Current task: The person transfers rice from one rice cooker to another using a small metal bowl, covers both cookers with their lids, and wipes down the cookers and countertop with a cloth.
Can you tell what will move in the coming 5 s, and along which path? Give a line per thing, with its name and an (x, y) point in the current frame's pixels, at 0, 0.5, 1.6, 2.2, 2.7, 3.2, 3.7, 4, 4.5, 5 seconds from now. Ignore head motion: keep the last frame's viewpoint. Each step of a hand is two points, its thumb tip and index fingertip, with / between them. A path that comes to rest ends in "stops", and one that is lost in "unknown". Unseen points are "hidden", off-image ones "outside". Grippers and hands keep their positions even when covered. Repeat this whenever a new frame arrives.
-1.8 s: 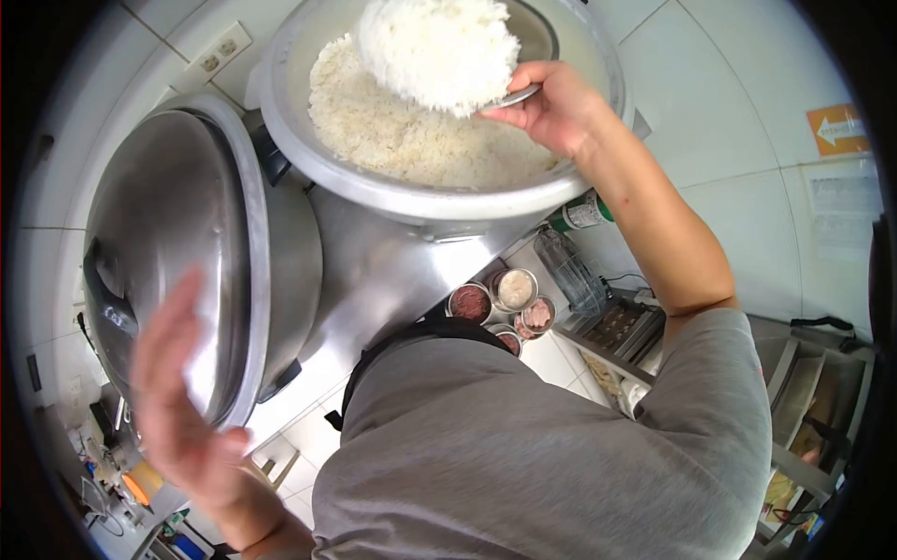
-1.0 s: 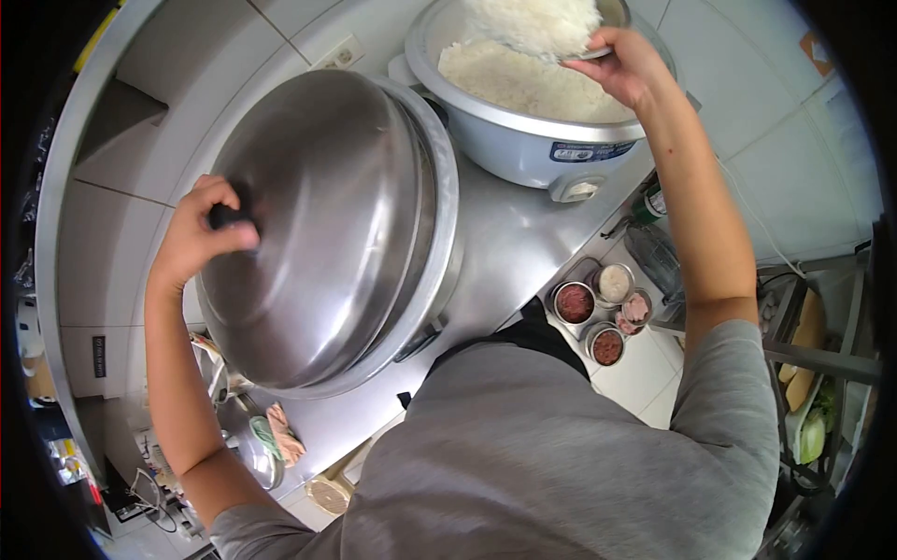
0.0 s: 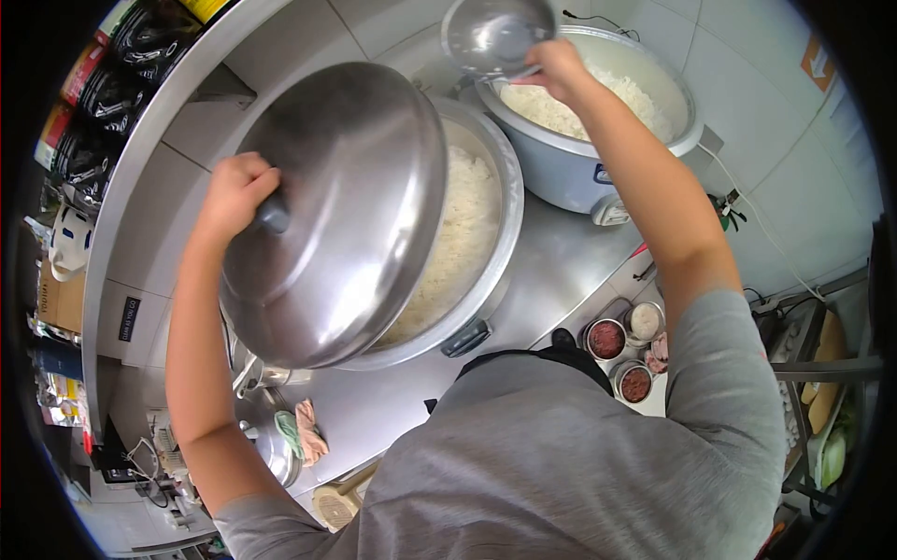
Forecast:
small metal bowl: (498, 34) (634, 35) (613, 118) (613, 118) (613, 118) hidden hidden hidden hidden hidden
large steel lid with black handle: (329, 213) (391, 220) (375, 225) stops
steel lid with light gray handle: (269, 451) (269, 451) (269, 451) (269, 451) (269, 451) (269, 451) (269, 451) (269, 451) (247, 462) (234, 514)
left hand: (273, 175)/(263, 187) (358, 186)/(348, 190) (470, 345)/(472, 344) (469, 410)/(474, 407) (499, 460)/(494, 463) (479, 429)/(473, 431) outside (537, 555)/(542, 553) outside (438, 557)/(442, 558)
right hand: (523, 55)/(521, 44) (655, 70)/(646, 68) (576, 230)/(562, 203) (731, 94)/(725, 78) (566, 52)/(557, 31) (574, 275)/(508, 239) (333, 517)/(315, 509) (260, 474)/(241, 462) (230, 470)/(222, 470) (203, 479)/(179, 470)

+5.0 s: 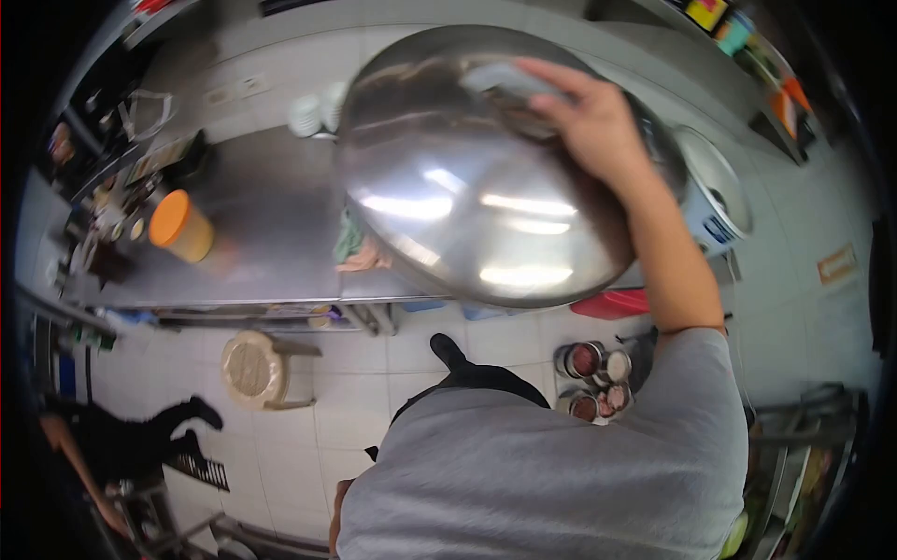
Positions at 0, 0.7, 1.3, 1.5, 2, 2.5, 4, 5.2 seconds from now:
steel lid with light gray handle: (498, 165) (734, 195) (710, 176) (717, 181) stops
green and peach cloth: (357, 246) (357, 246) (357, 246) (357, 246) (397, 206) (657, 298) (720, 268) (652, 205)
light blue rice cooker: (712, 196) (712, 196) (712, 196) (712, 196) (712, 196) (712, 196) (724, 219) (721, 202)
left hand: (360, 476)/(361, 480) (449, 382)/(448, 385) (447, 345)/(434, 345) (415, 291)/(398, 287) (433, 213)/(410, 197) (644, 308)/(661, 272) (703, 239)/(681, 212) (618, 250)/(598, 237)
right hand: (539, 103)/(523, 67) (755, 181)/(757, 173) (731, 163)/(730, 156) (728, 152)/(733, 144) (596, 250)/(585, 237) (674, 291)/(659, 279) (708, 268)/(712, 263) (639, 218)/(641, 205)

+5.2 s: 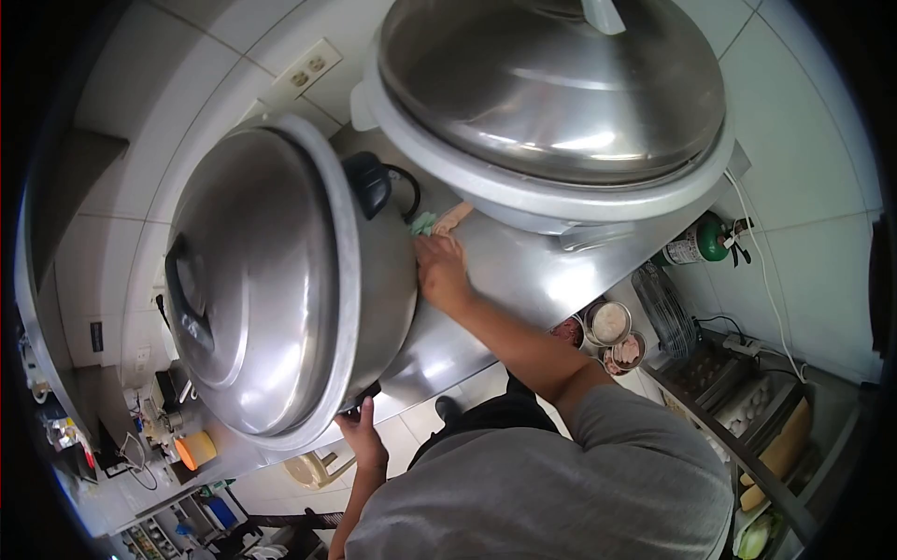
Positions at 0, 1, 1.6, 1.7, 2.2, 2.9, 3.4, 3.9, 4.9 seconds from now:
large steel lid with black handle: (249, 283) (249, 283) (249, 283) (249, 283) (249, 283) (253, 286) (230, 281) (259, 285) (262, 285)
green and peach cloth: (437, 223) (433, 274) (433, 274) (433, 274) (433, 274) (433, 274) (433, 274) (433, 274) (430, 231)
left hand: (367, 400)/(341, 390) (358, 452)/(334, 449) (359, 463)/(341, 457) (354, 465)/(337, 459) (157, 355)/(140, 336) (175, 297)/(153, 273) (145, 314)/(129, 288) (172, 300)/(153, 272) unknown
right hand: (423, 267)/(416, 240) (397, 170)/(394, 169) (392, 158)/(395, 157) (393, 166)/(396, 166) (251, 150)/(247, 142) (211, 60)/(204, 49) (301, 206)/(292, 175) (420, 247)/(410, 222) (380, 116)/(377, 107)

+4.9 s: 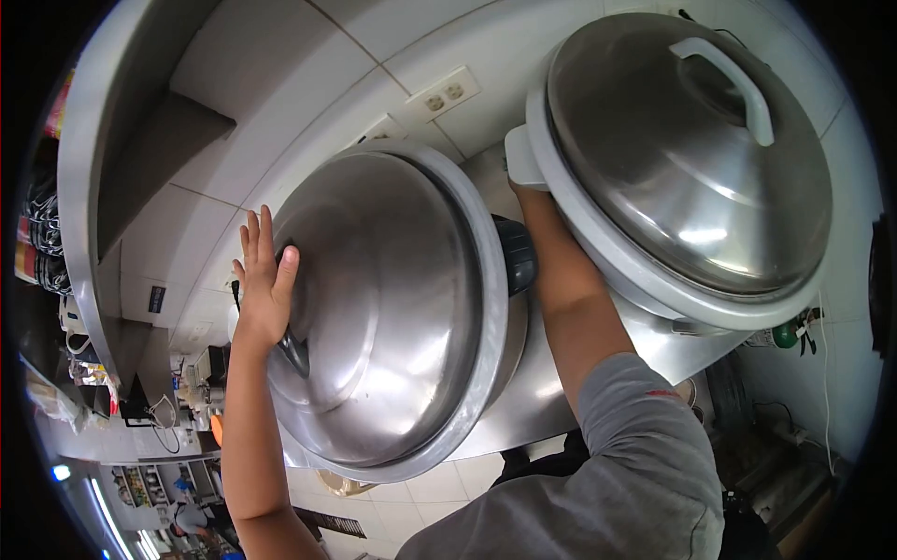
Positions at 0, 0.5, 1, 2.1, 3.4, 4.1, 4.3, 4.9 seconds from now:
green and peach cloth: (555, 290) (557, 268) (579, 337) (498, 198) (537, 203) stops
right hand: (507, 158)/(504, 148) (567, 301)/(562, 286) (591, 339)/(580, 318) (481, 154)/(484, 148) (614, 349)/(612, 340) (801, 371)/(805, 361) (744, 377)/(747, 363) (535, 229)/(530, 210)

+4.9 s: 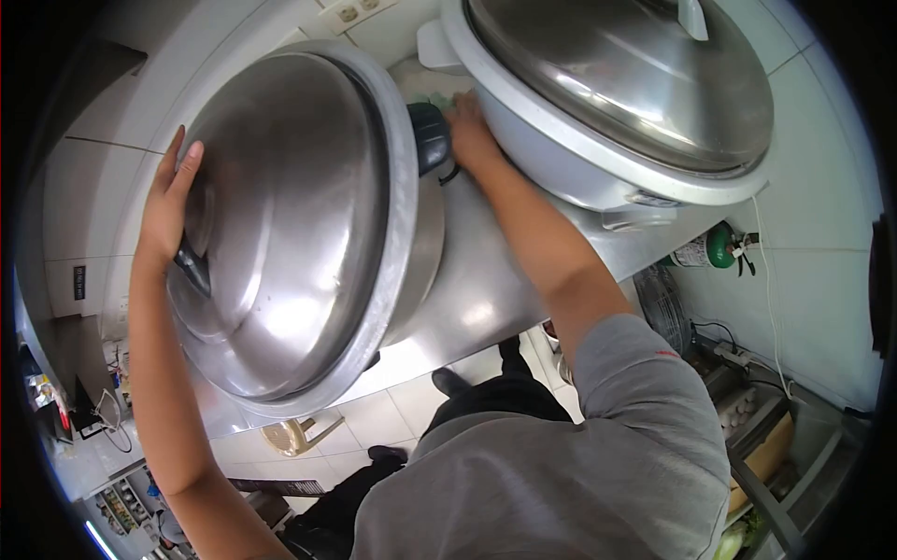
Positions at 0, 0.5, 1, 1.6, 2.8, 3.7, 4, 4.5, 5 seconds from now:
green and peach cloth: (446, 105) (537, 328) (660, 235) (457, 295) (192, 412) (209, 402) (209, 362) (224, 245) (249, 217)
steel pot holding utensils: hidden hidden hidden (199, 311) (199, 311) (225, 398) (323, 460) (513, 350) hidden
left hand: (196, 143)/(181, 132) (194, 145)/(178, 129) (148, 215)/(123, 175) (318, 504)/(311, 489) (221, 461)/(223, 454) (208, 402)/(197, 394) (204, 359)/(195, 347) (216, 240)/(205, 217) (264, 244)/(270, 219)
right hand: (450, 131)/(445, 113) (563, 344)/(554, 327) (632, 239)/(646, 216) (438, 325)/(449, 296) (202, 417)/(191, 407) (236, 424)/(238, 422) (332, 489)/(335, 479) (513, 382)/(505, 374) (506, 315)/(503, 296)

